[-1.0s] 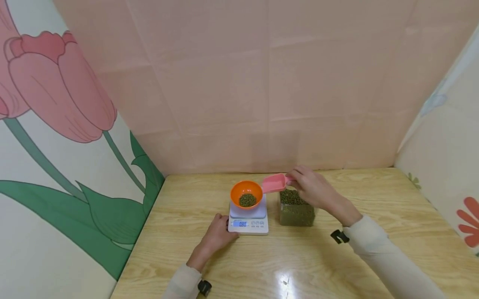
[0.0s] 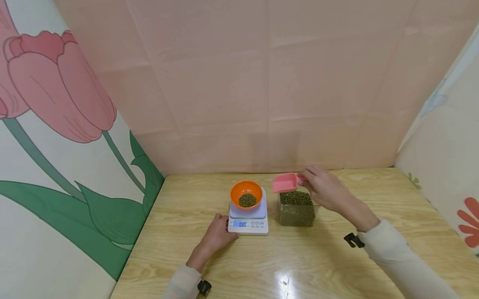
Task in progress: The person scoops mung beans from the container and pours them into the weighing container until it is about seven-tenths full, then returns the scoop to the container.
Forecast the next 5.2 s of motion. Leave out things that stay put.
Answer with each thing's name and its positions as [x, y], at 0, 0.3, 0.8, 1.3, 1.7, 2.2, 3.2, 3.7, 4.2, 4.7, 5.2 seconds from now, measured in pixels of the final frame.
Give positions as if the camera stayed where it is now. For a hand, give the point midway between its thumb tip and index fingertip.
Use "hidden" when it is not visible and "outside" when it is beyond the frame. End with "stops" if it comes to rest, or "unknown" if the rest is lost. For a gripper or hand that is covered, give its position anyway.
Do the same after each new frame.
pink plastic scoop: [287, 183] [291, 183] [297, 183] [303, 184] [305, 184] [306, 187] [303, 190] [302, 191] [300, 191] stops
right hand: [308, 180] [313, 181] [319, 181] [324, 182] [326, 182] [325, 183] [321, 186] [319, 188] [316, 189] stops

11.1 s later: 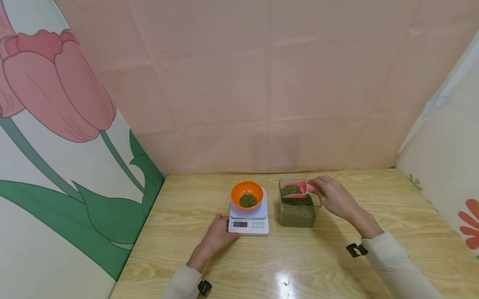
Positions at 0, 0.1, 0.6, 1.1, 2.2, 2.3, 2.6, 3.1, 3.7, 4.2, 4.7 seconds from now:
pink plastic scoop: [296, 189] [296, 189] [299, 187] [301, 186] [296, 183] [295, 183] [290, 181] [284, 181] [276, 182] [272, 183] [269, 184]
right hand: [318, 187] [318, 186] [321, 185] [323, 185] [319, 182] [318, 182] [313, 180] [306, 181] [298, 181] [294, 182] [290, 183]

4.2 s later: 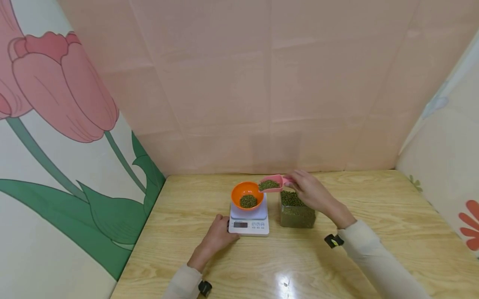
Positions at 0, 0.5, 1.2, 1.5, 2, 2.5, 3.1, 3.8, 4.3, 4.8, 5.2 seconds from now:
right hand: [294, 182] [290, 184] [286, 185] [286, 185] [286, 185] stops

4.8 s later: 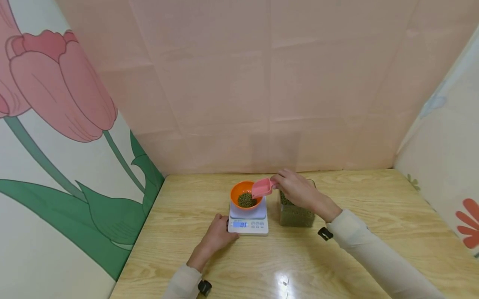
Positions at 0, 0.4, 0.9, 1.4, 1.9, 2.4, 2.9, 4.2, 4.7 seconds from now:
pink plastic scoop: [263, 188] [264, 187] [266, 187] [271, 186] [280, 184] [287, 182] [295, 181] [308, 184] [308, 187]
right hand: [281, 185] [281, 185] [285, 184] [291, 184] [301, 182] [307, 181] [316, 179] [328, 182] [327, 184]

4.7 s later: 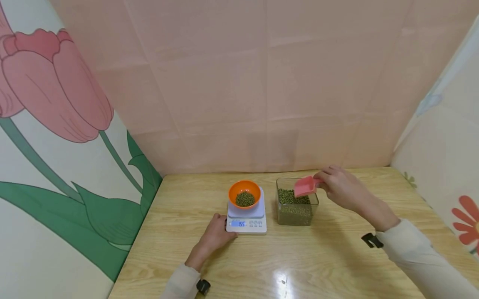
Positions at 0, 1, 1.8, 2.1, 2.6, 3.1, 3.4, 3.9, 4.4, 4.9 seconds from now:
pink plastic scoop: [306, 186] [302, 192] [299, 193] [298, 194] [296, 194] stops
right hand: [325, 182] [317, 188] [315, 191] [314, 191] [312, 192] [310, 193] stops

